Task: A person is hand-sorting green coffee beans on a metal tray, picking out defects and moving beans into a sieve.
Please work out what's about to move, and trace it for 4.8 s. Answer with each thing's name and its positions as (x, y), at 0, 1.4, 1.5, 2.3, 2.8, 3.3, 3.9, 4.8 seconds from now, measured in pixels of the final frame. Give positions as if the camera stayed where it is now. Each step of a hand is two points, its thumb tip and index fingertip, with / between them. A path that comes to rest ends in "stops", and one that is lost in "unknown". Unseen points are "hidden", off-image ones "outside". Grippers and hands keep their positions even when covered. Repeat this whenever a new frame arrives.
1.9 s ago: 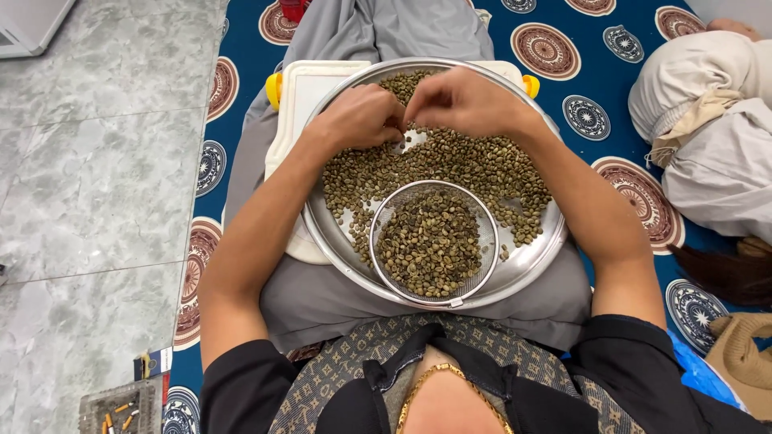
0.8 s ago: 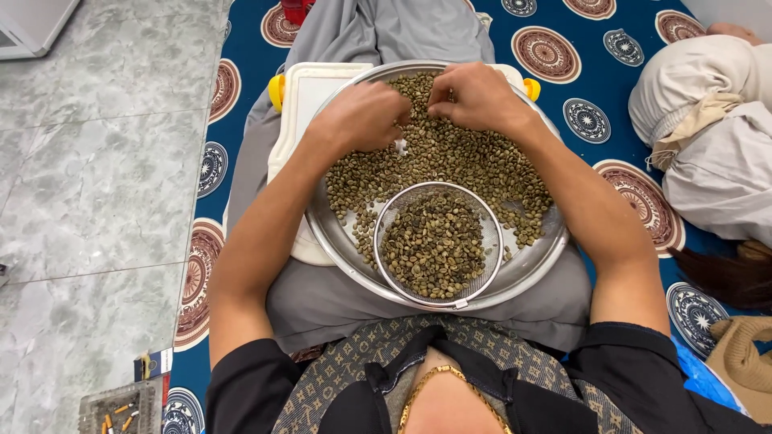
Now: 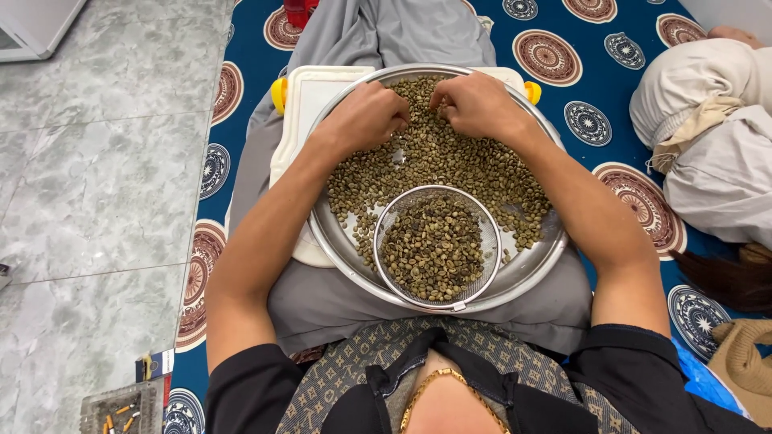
left hand: (395, 122)/(406, 121) (383, 115)/(406, 106) (385, 112)/(407, 106) (396, 98)/(399, 104) (385, 138)/(389, 139) (387, 124)/(389, 124) (392, 117)/(383, 115) (369, 118)/(381, 115)
right hand: (454, 111)/(437, 107) (449, 103)/(437, 111) (449, 101)/(435, 109) (435, 204)/(418, 202) (438, 127)/(427, 116) (410, 131)/(415, 121) (416, 123)/(430, 120) (391, 137)/(397, 130)

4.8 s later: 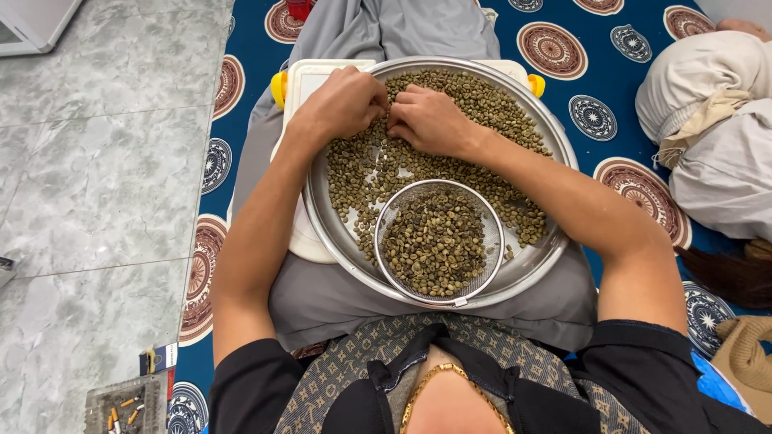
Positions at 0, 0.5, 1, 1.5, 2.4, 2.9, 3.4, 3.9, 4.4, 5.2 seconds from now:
left hand: (370, 111)/(382, 108) (374, 100)/(390, 98) (388, 105)/(399, 104) (364, 159)/(373, 140) (354, 146)/(352, 131) (383, 111)/(384, 113) (393, 149)/(402, 135) (395, 121)/(399, 121) (386, 107)/(395, 108) (410, 169)/(415, 145)
right hand: (392, 131)/(398, 124) (418, 163)/(418, 157) (429, 114)/(419, 107) (424, 117)/(431, 109) (414, 116)/(418, 117) (429, 168)/(420, 163) (416, 131)/(417, 123) (428, 118)/(434, 114) (436, 167)/(428, 166) (429, 109)/(435, 106)

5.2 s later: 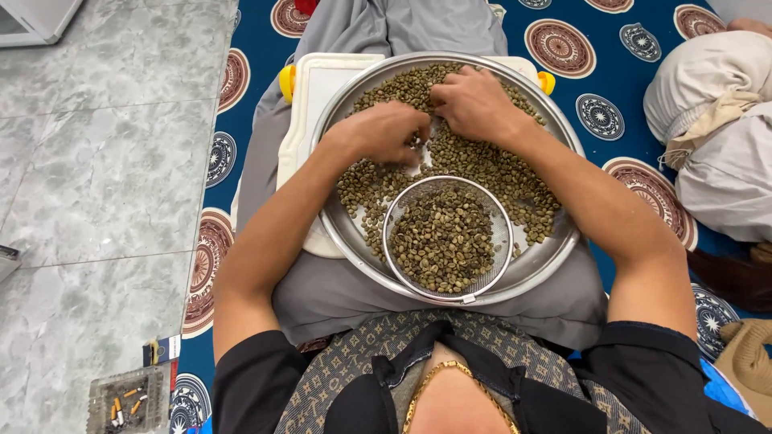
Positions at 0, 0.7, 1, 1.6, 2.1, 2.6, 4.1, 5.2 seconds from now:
left hand: (415, 167)/(420, 143) (411, 142)/(423, 140) (414, 138)/(418, 138) (411, 130)/(409, 127) (439, 147)/(443, 145) (405, 129)/(413, 129) (403, 105)/(412, 104) (386, 113)/(398, 114)
right hand: (434, 107)/(440, 104) (440, 112)/(439, 120) (438, 109)/(446, 84) (438, 144)/(444, 139) (456, 121)/(452, 117) (452, 184)/(441, 182) (431, 110)/(432, 106) (428, 117)/(438, 110)

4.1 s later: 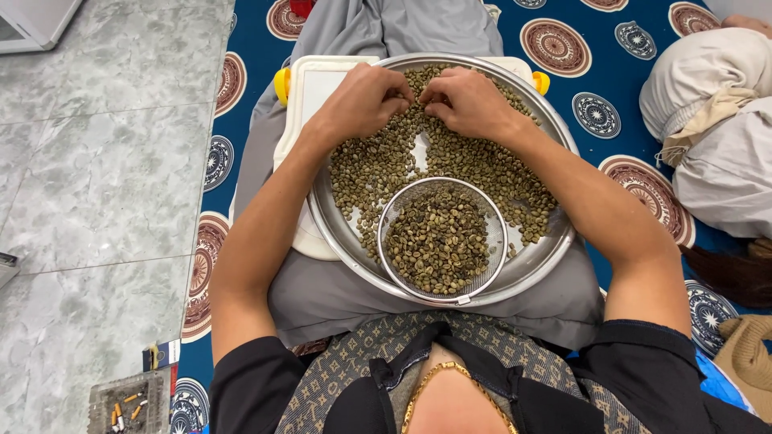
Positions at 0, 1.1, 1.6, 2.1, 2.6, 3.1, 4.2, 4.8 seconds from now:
left hand: (400, 104)/(410, 104) (384, 113)/(395, 113) (380, 185)/(380, 137) (389, 107)/(389, 108) (399, 105)/(398, 104) (389, 112)/(399, 113) (402, 124)/(404, 125) (380, 112)/(385, 115)
right hand: (428, 110)/(429, 105) (425, 116)/(436, 109) (432, 141)/(429, 140) (436, 117)/(434, 106) (430, 115)/(441, 108) (431, 110)/(437, 114) (425, 112)/(441, 106) (402, 144)/(407, 131)

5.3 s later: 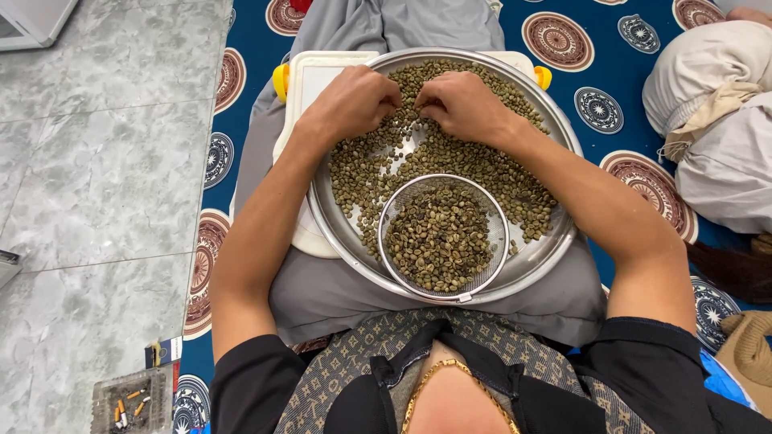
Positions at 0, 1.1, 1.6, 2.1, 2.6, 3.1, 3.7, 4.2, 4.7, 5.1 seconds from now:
left hand: (382, 107)/(396, 105) (379, 107)/(392, 114) (368, 144)/(367, 126) (379, 98)/(391, 101) (372, 112)/(382, 115) (382, 117)/(394, 121) (380, 117)/(384, 120) (440, 177)/(444, 180) (377, 140)/(377, 131) (384, 103)/(389, 110)
right hand: (424, 111)/(423, 110) (422, 144)/(419, 139) (417, 134)/(423, 125) (435, 183)/(423, 175) (422, 131)/(418, 127) (434, 104)/(431, 102) (416, 115)/(420, 112) (396, 126)/(379, 115) (407, 113)/(415, 109) (417, 93)/(420, 93)

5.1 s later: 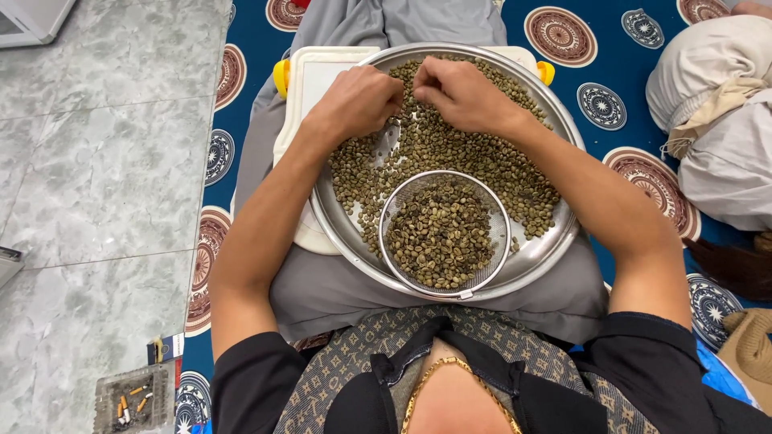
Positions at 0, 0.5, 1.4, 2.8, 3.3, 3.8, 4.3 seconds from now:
left hand: (385, 103)/(391, 110) (396, 119)/(399, 119) (433, 167)/(437, 169) (393, 115)/(393, 99) (401, 131)/(405, 131) (414, 113)/(415, 111) (347, 136)/(343, 118)
right hand: (419, 93)/(422, 93) (432, 209)/(426, 201) (436, 116)/(427, 104) (423, 99)/(431, 99) (436, 82)/(438, 88) (438, 92)/(448, 95) (444, 144)/(443, 147)

